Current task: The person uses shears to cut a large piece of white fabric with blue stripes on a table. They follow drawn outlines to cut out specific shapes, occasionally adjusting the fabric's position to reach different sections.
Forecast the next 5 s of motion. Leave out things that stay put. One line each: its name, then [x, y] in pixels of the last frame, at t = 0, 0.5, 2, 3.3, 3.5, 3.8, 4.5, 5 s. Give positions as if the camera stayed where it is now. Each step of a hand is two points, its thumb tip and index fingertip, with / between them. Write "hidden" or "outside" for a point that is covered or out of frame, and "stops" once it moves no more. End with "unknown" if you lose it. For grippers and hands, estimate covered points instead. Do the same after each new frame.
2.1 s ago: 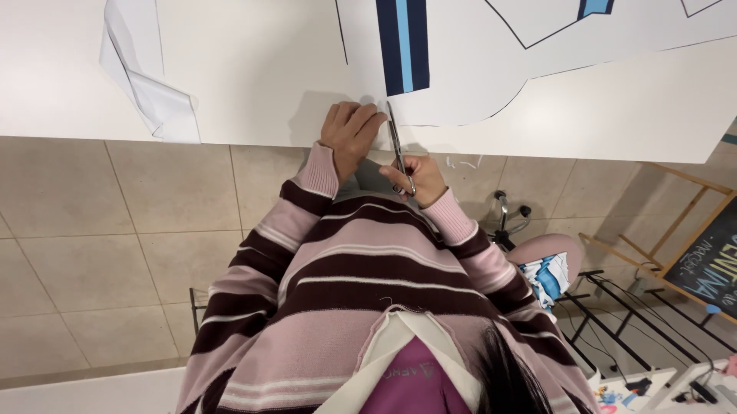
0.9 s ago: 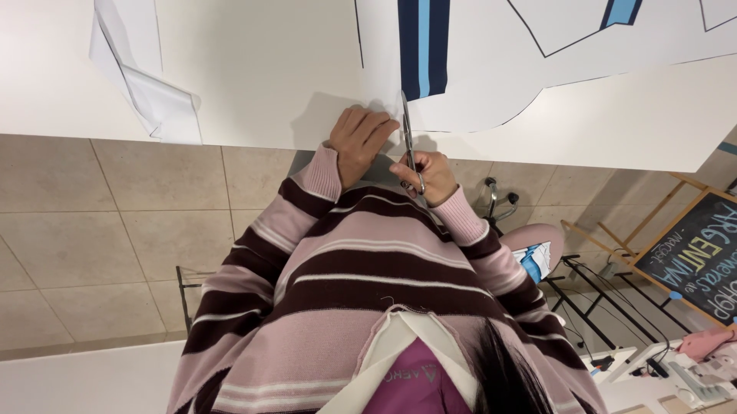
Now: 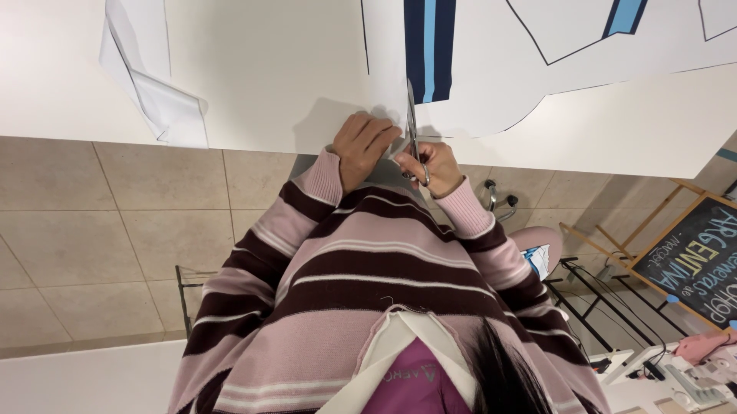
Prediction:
metal shears: [413, 136] [416, 134] [423, 116] [421, 97] [422, 93] [424, 93] [425, 84] [428, 74]
large white fabric with blue stripes: [500, 64] [504, 64] [520, 49] [530, 34] [533, 35] [538, 31] stops
left hand: [384, 140]/[394, 127] [386, 144]/[397, 130] [381, 151]/[396, 135] [388, 154]/[394, 150] [388, 156]/[393, 155] [390, 158]/[396, 155] [389, 161]/[394, 159] [391, 166]/[395, 161]
right hand: [398, 155]/[404, 168] [398, 154]/[408, 167] [404, 138]/[414, 152] [403, 126]/[411, 138] [404, 121]/[408, 132] [404, 121]/[413, 133] [405, 111]/[415, 126] [407, 102]/[415, 115]

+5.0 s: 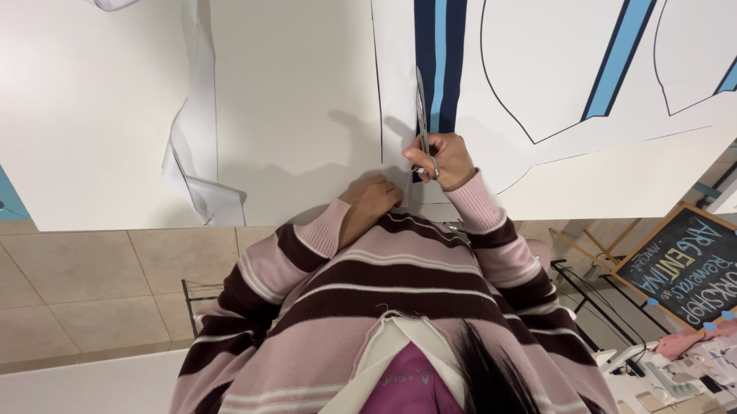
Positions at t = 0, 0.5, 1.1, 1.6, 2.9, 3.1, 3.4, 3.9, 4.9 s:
metal shears: [424, 124] [426, 113] [427, 100] [428, 95] [433, 72] [434, 63] [433, 63] [436, 57] [443, 47]
large white fabric with blue stripes: [527, 90] [530, 90] [531, 89] [532, 89] [535, 88] [538, 88] [537, 88] [545, 96] [549, 94]
left hand: [390, 210]/[393, 205] [391, 209]/[393, 206] [393, 209]/[394, 207] [393, 210]/[395, 208] [393, 210]/[395, 209] [394, 211]/[396, 210] [394, 213]/[397, 210] [399, 156]/[411, 138] [404, 161]/[411, 144]
right hand: [405, 150]/[413, 160] [407, 138]/[413, 149] [409, 126]/[414, 141] [409, 119]/[415, 135] [413, 96]/[421, 116] [413, 85]/[419, 106] [412, 85]/[422, 108] [418, 77]/[421, 101] [421, 69]/[430, 94]

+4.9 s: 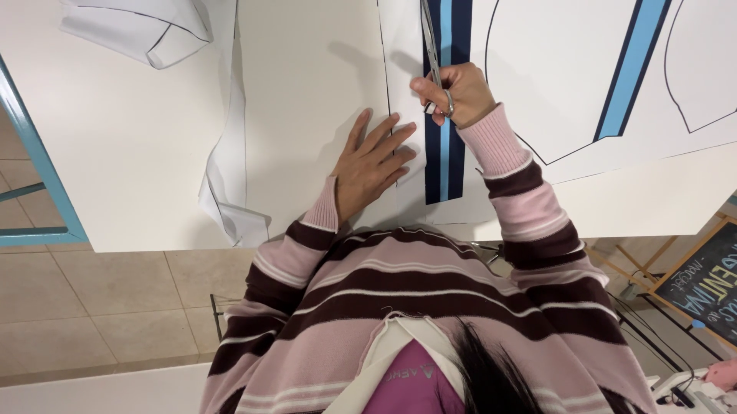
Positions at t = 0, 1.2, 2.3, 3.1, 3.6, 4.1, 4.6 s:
metal shears: [433, 58] [434, 25] outside outside outside outside outside
large white fabric with blue stripes: [544, 94] [549, 91] [554, 64] [558, 62] [559, 62] [562, 64] [565, 66]
right hand: [413, 81]/[425, 104] [413, 46]/[426, 75] [408, 5]/[422, 43] outside/[429, 23] outside/[433, 11] outside outside

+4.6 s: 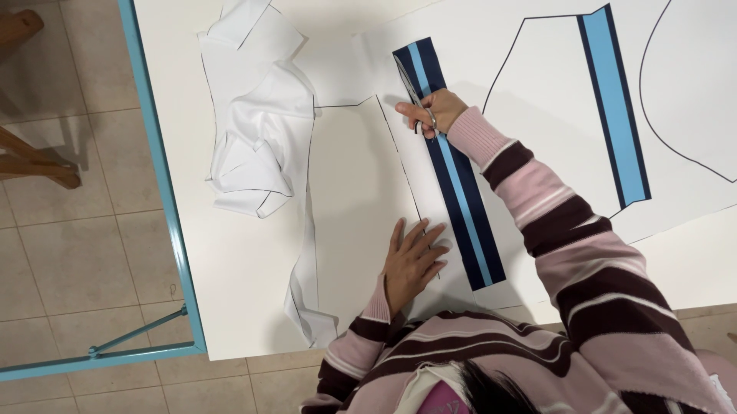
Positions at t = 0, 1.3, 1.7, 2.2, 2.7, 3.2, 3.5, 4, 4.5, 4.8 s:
metal shears: [415, 97] [409, 62] [407, 56] [400, 48] [498, 107] [521, 218] [471, 238] [514, 203] [599, 133] [592, 143]
large white fabric with blue stripes: [553, 136] [560, 130] [563, 130] [555, 127] [545, 118] [545, 118] [474, 146] [468, 137] [488, 133] [492, 146]
crumpled white fabric offcut: [259, 138] [259, 138] [259, 138] [259, 138] [261, 157] [204, 178] stops
left hand: [443, 262]/[444, 250] [442, 267]/[443, 255] [440, 266]/[442, 255] [438, 265]/[441, 248] [280, 185]/[273, 177] [354, 202]/[327, 181] [394, 237]/[380, 212] [399, 226]/[400, 220] [426, 228]/[427, 229] [443, 114]/[447, 83]
right hand: [393, 106]/[416, 127] [386, 65]/[403, 98] [383, 56]/[402, 91] [374, 49]/[398, 78] [476, 131]/[481, 133] [508, 230]/[509, 214] [473, 257]/[470, 237] [498, 222]/[509, 204] [559, 152]/[591, 143] [565, 148]/[603, 141]

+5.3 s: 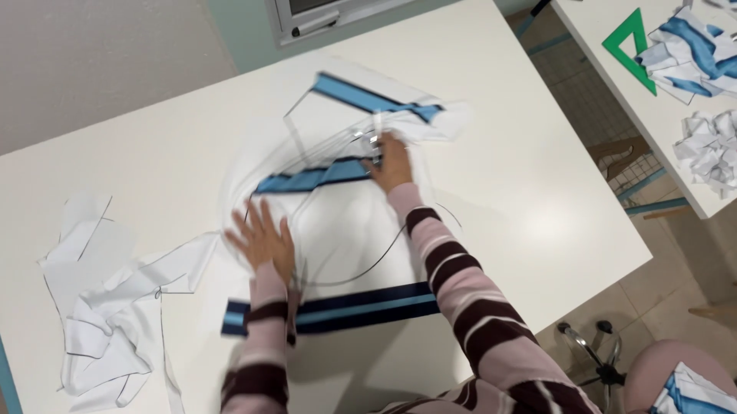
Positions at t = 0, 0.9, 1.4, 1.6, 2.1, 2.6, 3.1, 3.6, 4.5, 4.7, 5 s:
metal shears: [375, 140] [458, 253] [468, 222] [488, 220] [414, 346] [397, 341] [396, 339] [401, 341] [395, 332] [393, 327] [393, 323]
large white fabric with blue stripes: [346, 207] [363, 195] [375, 220] [405, 227] [399, 244] [398, 250] [399, 251] [398, 249] [403, 246] stops
left hand: [286, 222]/[264, 202] [330, 307]/[320, 289] [350, 308]/[341, 307] [353, 310]/[346, 310] [360, 315]/[359, 325] [361, 320]/[368, 322] [361, 320]/[369, 321] [363, 319]/[370, 321] [366, 320]/[373, 323] stops
right hand: [370, 163]/[386, 138] [451, 264]/[462, 247] [467, 238]/[470, 223] [475, 238]/[484, 225] [419, 367]/[419, 362] [393, 362]/[403, 357] [391, 366]/[403, 360] [397, 369]/[408, 364] [388, 360]/[404, 355] [387, 354]/[401, 352] [388, 351]/[402, 347]

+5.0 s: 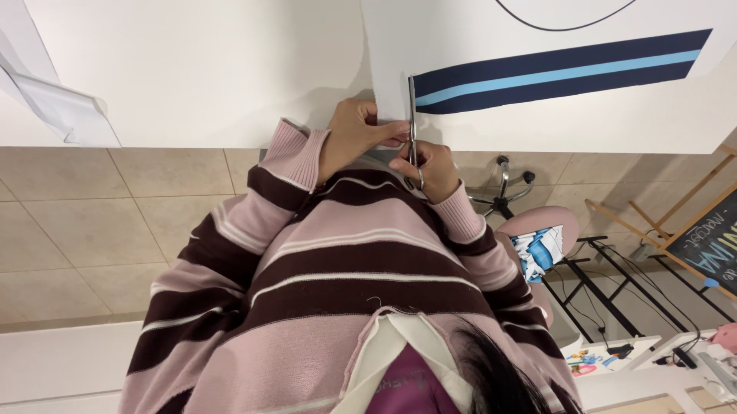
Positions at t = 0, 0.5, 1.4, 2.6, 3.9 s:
metal shears: [413, 133] [415, 134] [476, 133] [447, 171] [455, 168]
large white fabric with blue stripes: [524, 48] [529, 47] [402, 26] [371, 45] [377, 44]
left hand: [402, 124]/[402, 126] [398, 119]/[399, 118] outside [420, 163]/[452, 127] [421, 163]/[455, 128]
right hand: [390, 162]/[402, 163] [396, 163]/[405, 162] [455, 142]/[496, 113] [428, 184]/[433, 183] [434, 179]/[435, 183]

